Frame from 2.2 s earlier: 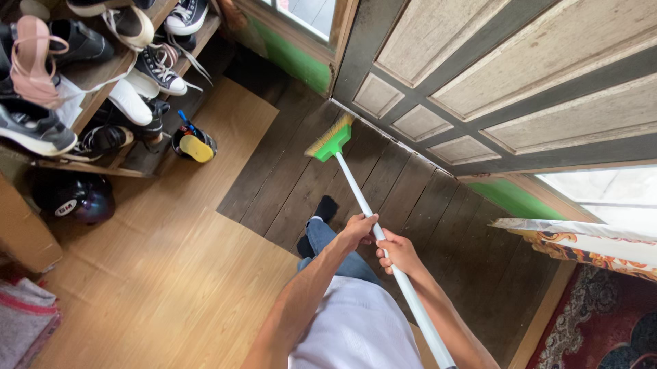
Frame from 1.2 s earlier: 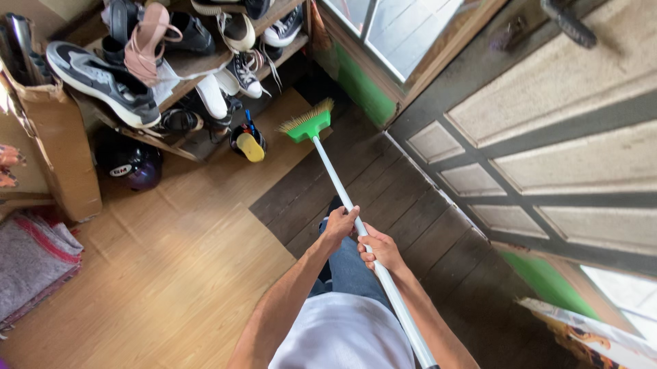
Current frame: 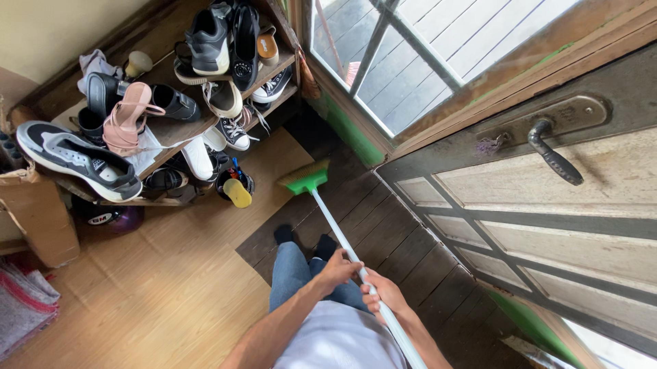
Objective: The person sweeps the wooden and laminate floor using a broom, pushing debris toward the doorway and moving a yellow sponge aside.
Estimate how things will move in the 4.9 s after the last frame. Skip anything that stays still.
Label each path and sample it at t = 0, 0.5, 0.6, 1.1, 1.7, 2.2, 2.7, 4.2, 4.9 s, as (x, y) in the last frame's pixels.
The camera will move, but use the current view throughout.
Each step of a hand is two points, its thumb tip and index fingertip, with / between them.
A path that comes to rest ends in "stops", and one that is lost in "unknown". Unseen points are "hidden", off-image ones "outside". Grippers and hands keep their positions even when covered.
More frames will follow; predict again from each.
green broom with white handle: (341, 238) (338, 198) (332, 186) (337, 190) (371, 244) (351, 198) (320, 166) (326, 174) (335, 209)
left hand: (361, 264)/(348, 254) (353, 223)/(339, 211) (346, 207)/(337, 198) (349, 208)/(345, 213) (392, 270)/(378, 272) (367, 219)/(357, 219) (332, 180)/(326, 186) (341, 187)/(334, 193) (351, 224)/(342, 226)
right hand: (367, 276)/(357, 267) (355, 232)/(348, 221) (348, 217)/(342, 207) (354, 214)/(349, 218) (393, 282)/(388, 281) (371, 231)/(362, 225) (335, 188)/(328, 187) (341, 200)/(334, 195) (353, 239)/(347, 238)

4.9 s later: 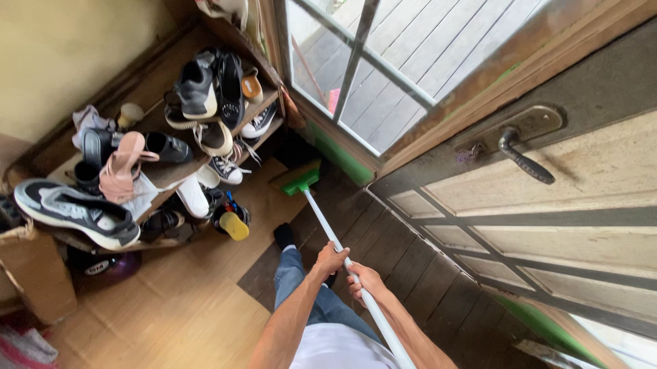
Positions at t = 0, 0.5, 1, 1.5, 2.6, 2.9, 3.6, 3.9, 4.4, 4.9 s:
green broom with white handle: (331, 235) (341, 270) (287, 241) (300, 265) outside outside outside outside outside outside
left hand: (348, 248)/(339, 251) (366, 294)/(352, 292) (303, 257)/(298, 253) (317, 283)/(311, 282) outside outside outside outside outside outside
right hand: (351, 265)/(344, 264) (368, 317)/(360, 305) (306, 264)/(300, 267) (315, 297)/(309, 286) outside outside outside outside outside (382, 345)/(392, 348)

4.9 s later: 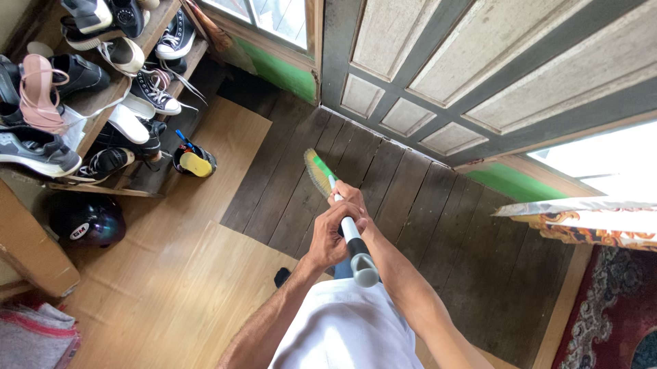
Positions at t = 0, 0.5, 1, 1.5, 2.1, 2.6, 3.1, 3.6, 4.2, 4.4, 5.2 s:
green broom with white handle: (339, 199) (354, 172) (315, 157) (284, 116) (333, 128) (324, 135) (342, 175) (354, 163) (344, 173) (342, 161) (363, 168)
left hand: (365, 221)/(359, 219) (371, 190)/(367, 193) (328, 162)/(322, 177) (297, 104)/(288, 118) (342, 125)/(334, 135) (350, 137)/(340, 147) (378, 188)/(361, 194) (381, 179)/(371, 180) (364, 199)/(353, 203) (379, 183)/(363, 187) (373, 193)/(367, 192)
right hand: (331, 194)/(340, 193) (344, 168)/(350, 169) (302, 164)/(308, 164) (277, 128)/(284, 131) (328, 138)/(334, 139) (311, 153)/(322, 157) (326, 184)/(334, 187) (342, 170)/(348, 171) (332, 179)/(339, 180) (327, 191)/(332, 189) (354, 168)/(362, 170)

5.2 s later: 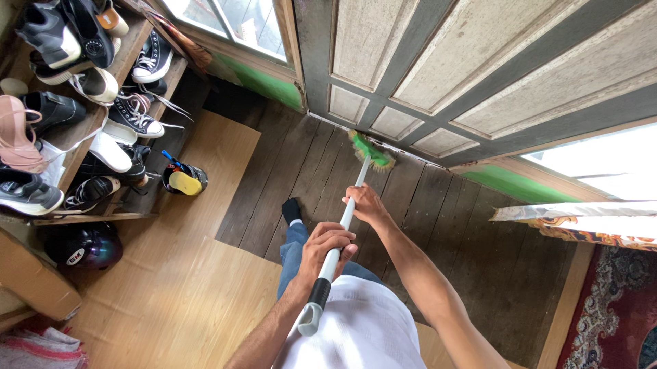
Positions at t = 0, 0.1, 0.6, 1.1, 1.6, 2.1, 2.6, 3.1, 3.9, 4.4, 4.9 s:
green broom with white handle: (350, 208) (350, 209) (351, 246) (389, 254) (373, 223) (364, 197) (348, 226) (341, 274) (350, 342) outside outside
left hand: (358, 247)/(352, 245) (357, 251)/(352, 250) (338, 299)/(326, 304) (377, 260)/(364, 270) (386, 287)/(359, 289) (365, 340)/(349, 320) (348, 353)/(331, 346) outside (293, 344)/(288, 340) outside outside
right hand: (343, 200)/(352, 201) (342, 201)/(351, 202) (340, 234)/(348, 232) (382, 240)/(392, 246) (357, 207)/(366, 213) (349, 188)/(357, 184) (334, 223)/(346, 209) (348, 252)/(335, 260) (360, 358)/(356, 355) outside outside

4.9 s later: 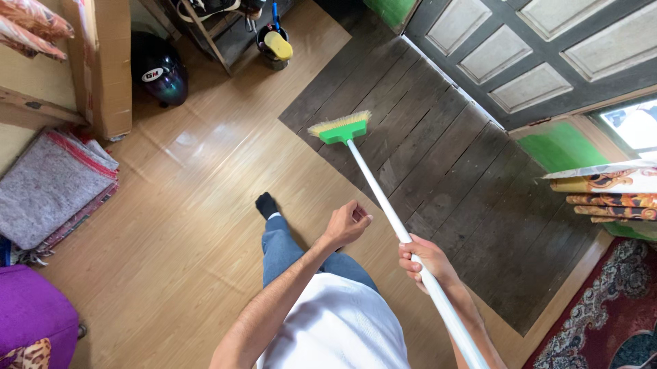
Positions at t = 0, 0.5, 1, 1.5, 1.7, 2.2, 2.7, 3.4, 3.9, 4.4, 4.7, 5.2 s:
green broom with white handle: (386, 206) (308, 192) (241, 146) (218, 125) (226, 133) (276, 181) (252, 155) (217, 131) (270, 180) (272, 195) (246, 200) (178, 175)
left hand: (370, 217)/(362, 216) (322, 212)/(314, 205) (263, 163)/(255, 157) (238, 138)/(232, 136) (249, 149)/(243, 147) (307, 210)/(296, 203) (280, 179)/(271, 174) (240, 148)/(233, 144) (303, 201)/(292, 197) (310, 217)/(296, 214) (285, 222)/(272, 219) (211, 189)/(200, 186)
right hand: (404, 244)/(397, 241) (332, 231)/(334, 232) (262, 184)/(261, 182) (236, 149)/(236, 151) (248, 160)/(244, 161) (305, 227)/(302, 229) (280, 196)/(276, 196) (241, 158)/(238, 160) (307, 213)/(305, 217) (313, 240)/(309, 235) (286, 245)/(282, 233) (209, 206)/(205, 206)

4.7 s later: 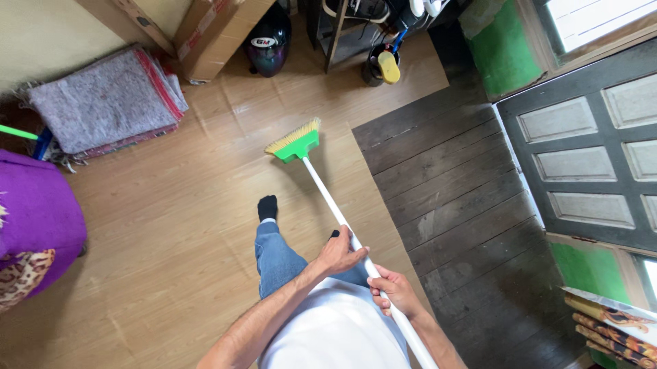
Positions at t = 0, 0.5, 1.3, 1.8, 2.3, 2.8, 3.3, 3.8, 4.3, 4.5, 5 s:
green broom with white handle: (338, 213) (280, 157) (302, 187) (317, 188) (319, 122) (323, 173) (327, 207) (347, 174) (370, 118) (370, 121) (404, 172)
left hand: (365, 250)/(348, 239) (302, 183)/(289, 174) (318, 223)/(310, 209) (333, 234)/(322, 216) (330, 147)/(322, 135) (331, 207)/(325, 193) (333, 259)/(327, 236) (357, 216)/(352, 197) (380, 145)/(371, 134) (381, 144)/(370, 132) (422, 208)/(406, 193)
right hand: (370, 279)/(363, 262) (302, 203)/(297, 200) (319, 243)/(313, 242) (327, 255)/(323, 247) (326, 153)/(322, 157) (331, 214)/(328, 220) (331, 271)/(329, 268) (357, 231)/(354, 231) (381, 154)/(379, 154) (385, 151)/(383, 156) (428, 219)/(425, 222)

